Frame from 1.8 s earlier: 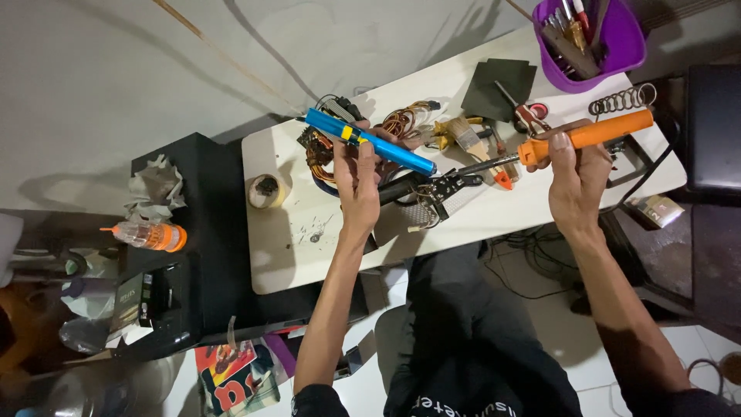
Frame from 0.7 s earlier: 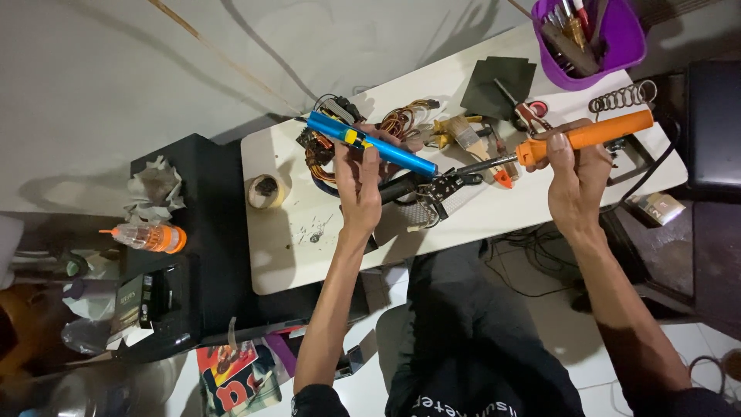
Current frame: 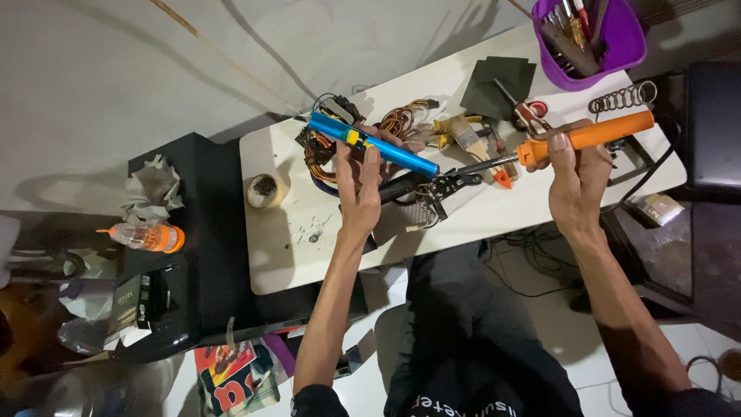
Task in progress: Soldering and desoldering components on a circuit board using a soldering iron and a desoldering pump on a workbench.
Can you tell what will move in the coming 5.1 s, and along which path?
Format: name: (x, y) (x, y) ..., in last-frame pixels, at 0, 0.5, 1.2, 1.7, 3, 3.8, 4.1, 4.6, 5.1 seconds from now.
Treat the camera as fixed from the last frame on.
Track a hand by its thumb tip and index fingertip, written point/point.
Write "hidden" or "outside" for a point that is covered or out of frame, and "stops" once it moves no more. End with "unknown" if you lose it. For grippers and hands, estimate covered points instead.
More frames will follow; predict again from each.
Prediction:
blue desoldering pump: (374, 145) (370, 145) (292, 160) (233, 200) (218, 212) (271, 149) (347, 136) (371, 137) (365, 140)
orange soldering iron: (559, 142) (560, 144) (591, 146) (578, 144) (570, 144) (575, 142) (578, 143) (569, 144) (565, 145)
left hand: (374, 151)/(378, 129) (365, 151)/(370, 127) (250, 154)/(293, 162) (180, 185)/(240, 217) (198, 203)/(211, 201) (258, 146)/(259, 116) (340, 131)/(341, 117) (370, 138)/(364, 116) (363, 141)/(356, 119)
right hand: (556, 135)/(547, 143) (555, 136)/(547, 166) (599, 137)/(593, 147) (587, 135)/(577, 153) (575, 136)/(568, 138) (581, 133)/(577, 139) (584, 134)/(581, 145) (572, 136)/(555, 156) (567, 136)/(550, 145)

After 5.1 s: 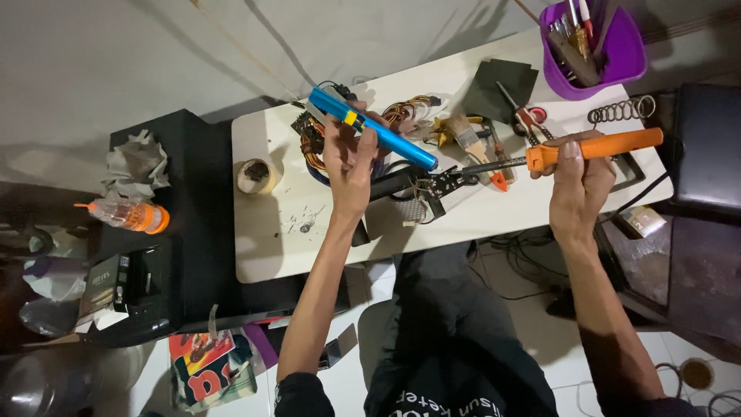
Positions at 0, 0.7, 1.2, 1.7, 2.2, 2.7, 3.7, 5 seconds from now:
right hand: (570, 142)/(552, 150) (566, 142)/(547, 148) (565, 140)/(544, 154) (566, 139)/(547, 155) (566, 141)/(549, 157) (565, 141)/(553, 175) (559, 150)/(549, 145) (559, 151)/(547, 146)

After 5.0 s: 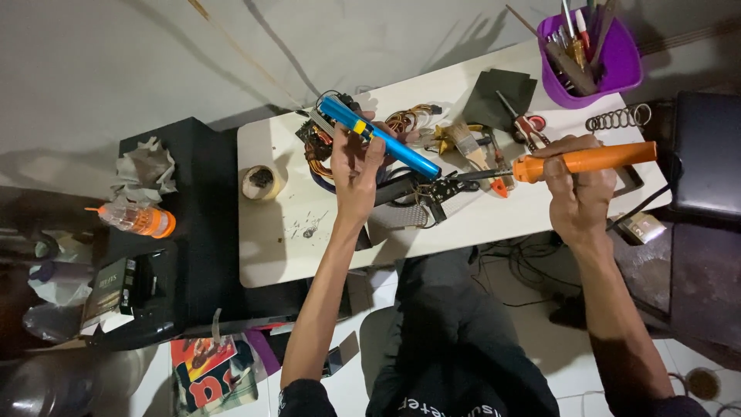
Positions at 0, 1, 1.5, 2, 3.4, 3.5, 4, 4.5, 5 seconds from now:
orange soldering iron: (556, 164) (555, 164) (555, 165) (555, 163) (554, 162) (554, 161) (554, 162) (554, 163) (575, 164)
left hand: (378, 142)/(372, 117) (379, 142)/(373, 118) (377, 139)/(370, 116) (376, 141)/(371, 116) (381, 144)/(374, 120) (380, 145)/(372, 119) (381, 148)/(374, 124) (387, 156)/(384, 133) (361, 142)/(357, 114)
right hand: (556, 157)/(545, 152) (556, 155)/(545, 155) (556, 155)/(543, 155) (556, 154)/(544, 157) (557, 151)/(547, 153) (558, 153)/(543, 151) (558, 151)/(542, 153) (556, 155)/(544, 155) (577, 154)/(573, 155)

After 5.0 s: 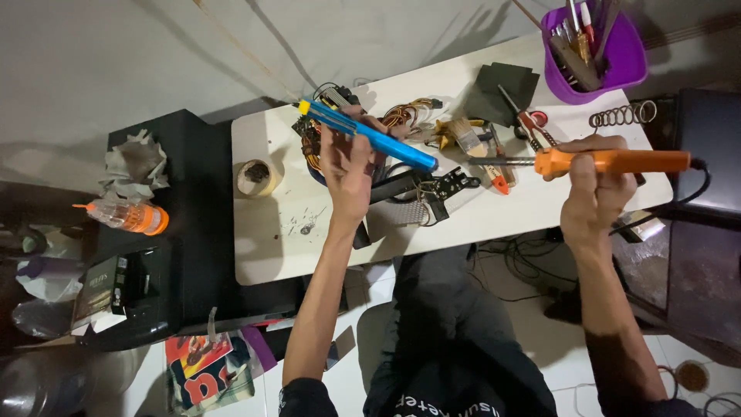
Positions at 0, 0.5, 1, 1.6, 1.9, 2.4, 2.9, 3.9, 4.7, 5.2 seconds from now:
blue desoldering pump: (370, 137) (267, 142) (207, 204) (199, 205) (210, 187) (206, 186) (210, 205) (287, 137) (381, 128) (385, 132)
orange soldering iron: (581, 162) (578, 178) (570, 183) (568, 176) (578, 175) stops
left hand: (363, 138)/(360, 109) (256, 142)/(245, 112) (144, 200)/(206, 219) (173, 198)/(184, 199) (185, 181)/(189, 163) (188, 178)/(195, 162) (175, 189)/(205, 208) (279, 131)/(286, 100) (375, 130)/(366, 107) (383, 136)/(374, 112)
right hand: (584, 151)/(580, 152) (578, 177)/(570, 155) (573, 184)/(561, 166) (576, 176)/(559, 162) (579, 174)/(566, 161) (579, 169)/(562, 156) (581, 172)/(567, 160) (593, 160)/(574, 166) (584, 160)/(577, 161) (584, 161)/(575, 161)

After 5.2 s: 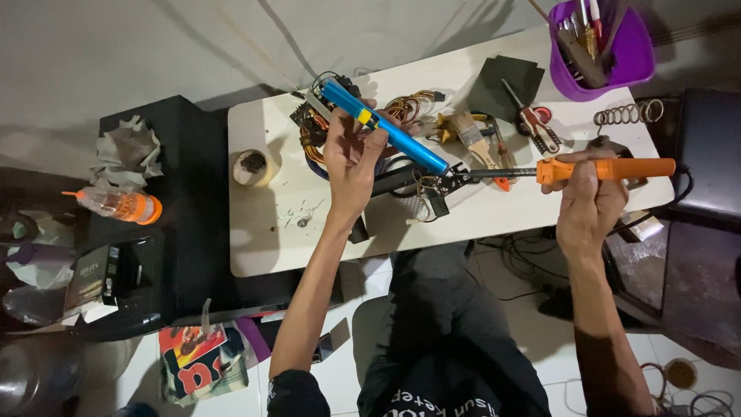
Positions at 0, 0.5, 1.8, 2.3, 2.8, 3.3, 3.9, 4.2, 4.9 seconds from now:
blue desoldering pump: (384, 127) (384, 128) (385, 130) (385, 129) (384, 129) (384, 129) (386, 132) (386, 132) (360, 126)
left hand: (382, 132)/(374, 106) (383, 133)/(372, 107) (383, 133)/(372, 112) (382, 133)/(371, 107) (381, 133)/(371, 111) (383, 134)/(371, 107) (384, 136)/(374, 109) (383, 137)/(371, 107) (350, 127)/(343, 101)

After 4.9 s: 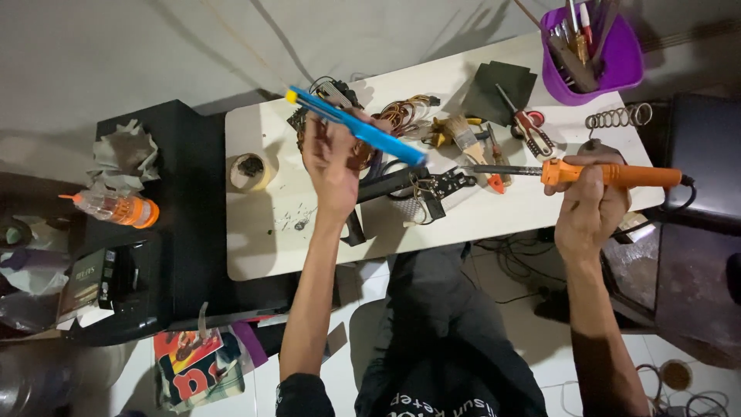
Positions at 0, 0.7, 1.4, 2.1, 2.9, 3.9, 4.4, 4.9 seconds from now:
blue desoldering pump: (358, 127) (208, 187) (196, 192) (330, 123) (387, 128) stops
left hand: (348, 128)/(342, 102) (145, 175)/(211, 204) (174, 183)/(187, 177) (326, 115)/(332, 91) (382, 130)/(378, 108) stops
right hand: (593, 167)/(581, 165) (596, 165)/(576, 165) (594, 168)/(573, 156) (599, 165)/(588, 164) (585, 165)/(570, 164) (580, 164)/(564, 166) (581, 164)/(560, 167) (582, 166)/(571, 166)

